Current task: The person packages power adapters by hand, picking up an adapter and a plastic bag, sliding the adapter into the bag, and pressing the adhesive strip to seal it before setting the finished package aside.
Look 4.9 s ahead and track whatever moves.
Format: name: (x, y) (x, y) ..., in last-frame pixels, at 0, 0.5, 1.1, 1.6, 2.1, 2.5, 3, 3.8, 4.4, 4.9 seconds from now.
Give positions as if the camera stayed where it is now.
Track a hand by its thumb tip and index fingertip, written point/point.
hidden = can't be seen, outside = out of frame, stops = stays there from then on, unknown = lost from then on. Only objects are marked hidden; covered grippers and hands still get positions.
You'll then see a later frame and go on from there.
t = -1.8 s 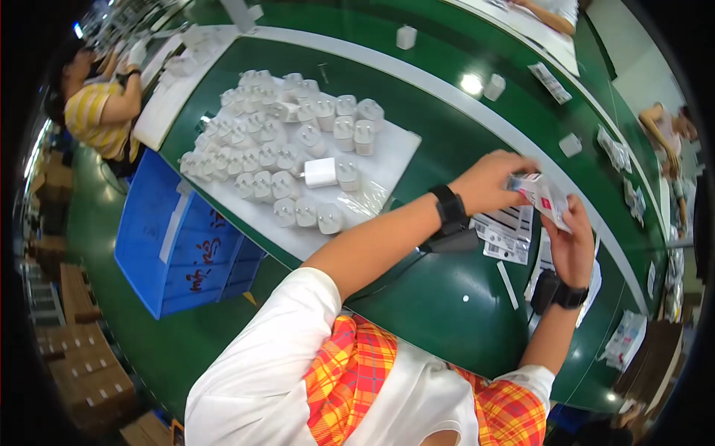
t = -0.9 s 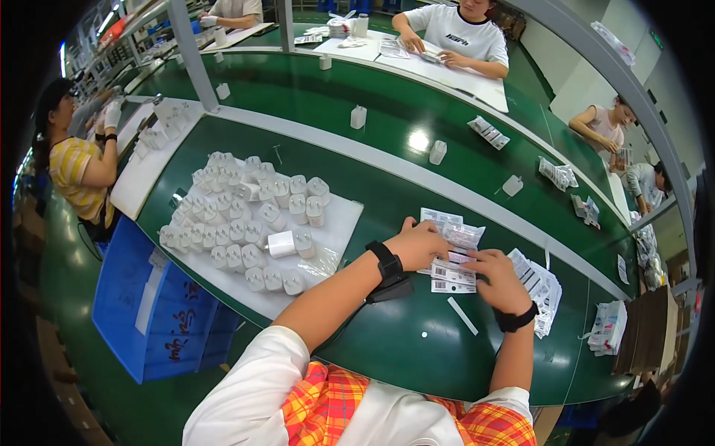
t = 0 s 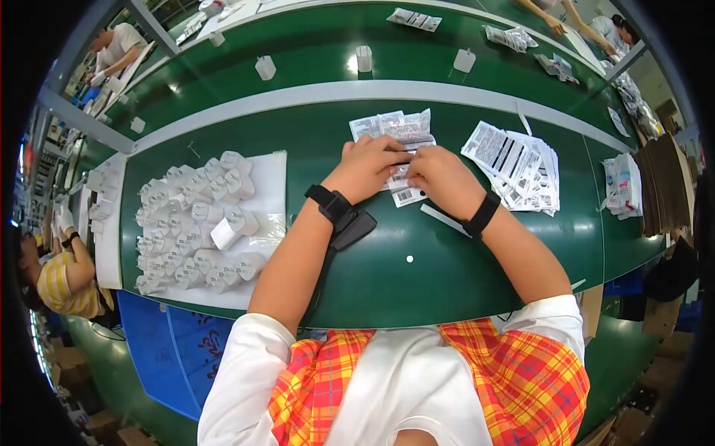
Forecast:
printed plastic bag with adapter: (407, 136) (417, 139) (416, 137) (412, 138) (414, 144) (412, 143) (427, 117) (476, 29) stops
printed plastic bag: (370, 128) (370, 128) (370, 128) (370, 128) (370, 128) (370, 128) (370, 128) (390, 127) (383, 163) (378, 146)
white power adapter: (364, 59) (364, 59) (364, 59) (364, 59) (364, 59) (364, 59) (364, 59) (432, 70) (289, 147) (258, 174)
white power adapter: (465, 60) (465, 60) (465, 60) (465, 60) (465, 60) (465, 60) (465, 60) (446, 68) (288, 133) (271, 166)
left hand: (390, 172)/(406, 159) (396, 171)/(412, 160) (402, 168)/(416, 154) (400, 169)/(409, 156) (402, 175)/(408, 157) (398, 171)/(406, 156) (380, 155)/(380, 135) (381, 153)/(379, 138) (396, 138)/(388, 122) (403, 148)/(398, 130)
right hand: (413, 180)/(414, 176) (426, 202)/(427, 202) (462, 202)/(457, 187) (421, 175)/(414, 174) (583, 316)/(586, 309) (565, 233)/(572, 202) (436, 115)/(437, 85) (448, 73)/(431, 53) (306, 147)/(275, 122) (273, 180)/(256, 153)

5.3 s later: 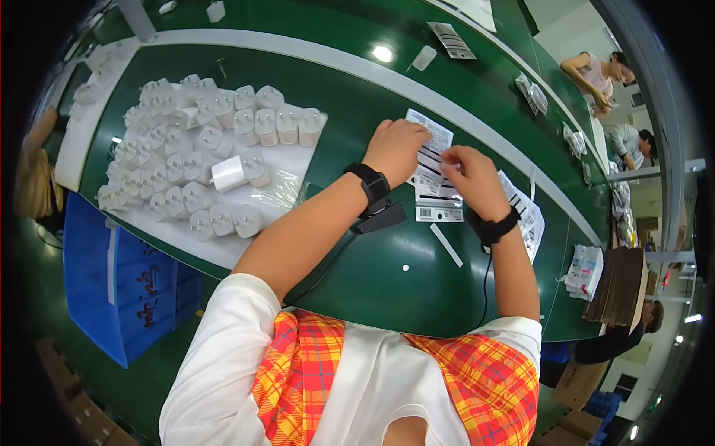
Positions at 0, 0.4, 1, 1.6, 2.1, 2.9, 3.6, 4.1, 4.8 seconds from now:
printed plastic bag: (429, 145) (431, 168) (435, 164) (423, 146) (419, 132) (440, 128) (446, 161) stops
white power adapter: (425, 57) (425, 57) (425, 57) (464, 106) (441, 155) (435, 149) hidden hidden hidden
left hand: (415, 147)/(432, 136) (410, 151)/(423, 138) (422, 180)/(424, 139) (412, 161)/(425, 147) (413, 146)/(419, 125) (428, 127)/(428, 125) (426, 156)/(433, 157) (425, 181)/(437, 176) (425, 188)/(432, 174)
right hand: (442, 172)/(444, 162) (430, 180)/(422, 169) (468, 206)/(456, 190) (450, 103)/(455, 87) (427, 168)/(444, 136) (478, 144)/(472, 131) (463, 173)/(456, 170) (442, 202)/(439, 196) (547, 346)/(553, 339)

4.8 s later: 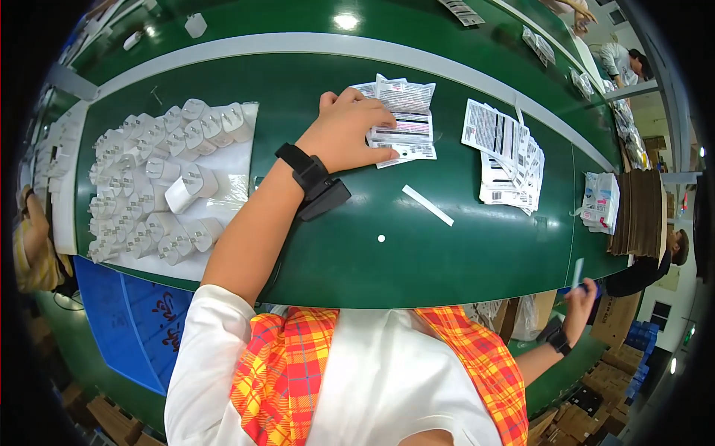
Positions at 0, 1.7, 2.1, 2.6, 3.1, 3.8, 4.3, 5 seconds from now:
printed plastic bag: (404, 114) (467, 1) stops
printed plastic bag: (391, 153) (391, 153) (391, 153) (391, 153) (391, 153) (393, 114) (372, 105) (367, 103)
white power adapter: (195, 25) (195, 25) (195, 25) (195, 25) (195, 25) (195, 25) (195, 25) (415, 13)
white-lined cardboard tray: hidden (522, 107) (519, 104) (597, 163) (574, 191) stops
left hand: (386, 145)/(392, 128) (364, 94)/(361, 75) (359, 105)/(364, 94) (351, 107)/(357, 99) (357, 106)/(364, 98) (369, 113)/(378, 101) (396, 125)/(389, 95) (370, 120)/(377, 99)
right hand: (571, 290)/(577, 282) (441, 84)/(448, 70) (511, 130)/(514, 115) (598, 233)/(604, 226) (557, 206)/(562, 204) (397, 145)/(390, 130) (401, 98)/(398, 89) (440, 21)/(425, 17)

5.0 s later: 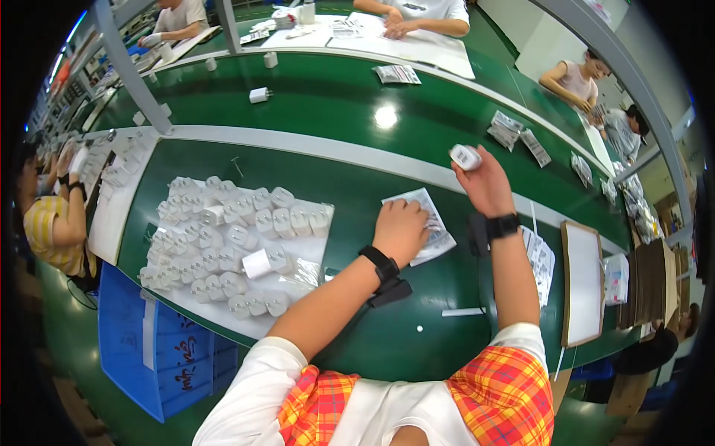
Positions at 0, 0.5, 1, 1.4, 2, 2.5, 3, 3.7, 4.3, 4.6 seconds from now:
printed plastic bag: (425, 226) (404, 207) (414, 213) (444, 211) (420, 192) (448, 197) (447, 225) (446, 224) (443, 231) (434, 229)
white power adapter: (465, 157) (438, 231) (446, 224) (454, 218) (414, 215) hidden hidden hidden hidden hidden
left hand: (417, 232)/(424, 214) (414, 222)/(419, 201) (406, 226)/(419, 195) (424, 213)/(430, 205) (405, 180)/(412, 188) (426, 207)/(432, 201) (426, 246)/(434, 239) (424, 245)/(434, 237) (429, 247)/(436, 235) (416, 248)/(424, 229)
right hand: (478, 150)/(466, 144) (435, 235)/(443, 204) (432, 236)/(437, 222) (471, 212)/(466, 199) (477, 199)/(465, 200) (474, 202)/(464, 203) (439, 258)/(437, 254) (439, 257)/(440, 254) (561, 399)/(569, 390) (471, 267)/(481, 233)

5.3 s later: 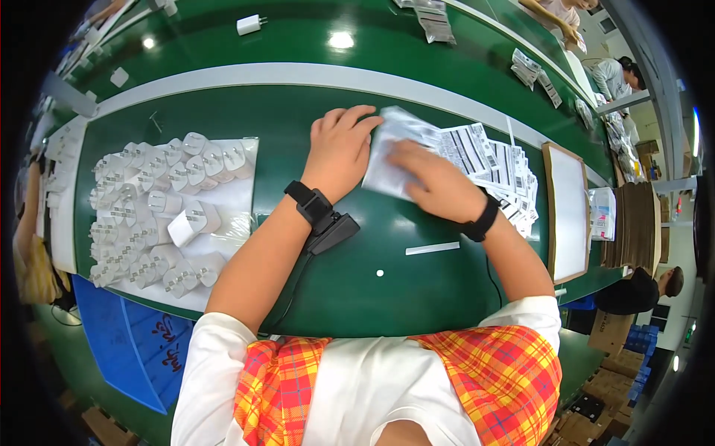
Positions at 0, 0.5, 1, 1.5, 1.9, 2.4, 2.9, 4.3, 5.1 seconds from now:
printed plastic bag: (397, 154) (394, 123) (366, 140) (359, 129) (340, 126) (345, 115) (342, 114) (381, 109) (387, 139)
white power adapter: (249, 25) (249, 25) (249, 25) (249, 25) (283, 29) (367, 162) (367, 148) (372, 144) hidden
left hand: (373, 142)/(378, 119) (364, 158)/(363, 144) (352, 147)/(370, 126) (386, 167)/(384, 135) (375, 160)/(381, 136) (350, 130)/(361, 111) (348, 125)/(349, 107) (365, 113)/(369, 116) (360, 163)/(373, 149)
right hand: (409, 176)/(397, 161) (401, 157)/(399, 146) (377, 185)/(369, 172) (327, 50)/(326, 56) (283, 38)/(299, 25) (379, 170)/(374, 134) (368, 160)/(377, 129) (388, 127)/(382, 129) (397, 171)/(380, 156)

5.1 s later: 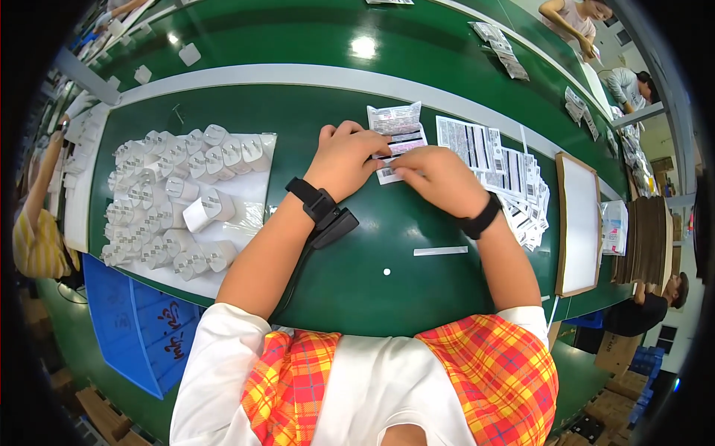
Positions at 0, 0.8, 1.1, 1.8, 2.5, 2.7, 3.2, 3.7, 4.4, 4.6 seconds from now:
printed plastic bag: (398, 137) (395, 139) (394, 139) (442, 19) stops
stack of printed plastic bags: (506, 178) (506, 178) (506, 178) (501, 188) (455, 201) (467, 193) (532, 184) (528, 191) stops
small bunch of printed plastic bags: hidden hidden hidden hidden (411, 140) (421, 152) (425, 165) (397, 150) (430, 157) (439, 160)
white power adapter: (189, 54) (189, 54) (189, 54) (189, 54) (189, 54) (189, 54) (189, 54) (189, 54) (189, 54) (224, 43)
white backing strip: (440, 251) (440, 251) (440, 251) (440, 251) (412, 244) (437, 236) (502, 210) stops
left hand: (375, 164)/(388, 151) (379, 166)/(387, 150) (375, 167)/(383, 141) (383, 153)/(380, 120) (396, 161)/(411, 128) (412, 189)/(428, 135) (390, 168)/(413, 153) (372, 154)/(385, 132) (427, 190)/(426, 172) (420, 166)/(425, 150)
right hand: (410, 173)/(394, 158) (558, 327)/(562, 319) (526, 225)/(532, 196) (506, 183)/(513, 164) (427, 253)/(426, 204) (442, 238)/(455, 199) (513, 196)/(531, 171) (400, 192)/(392, 174) (270, 44)/(281, 19) (265, 54)/(274, 30)

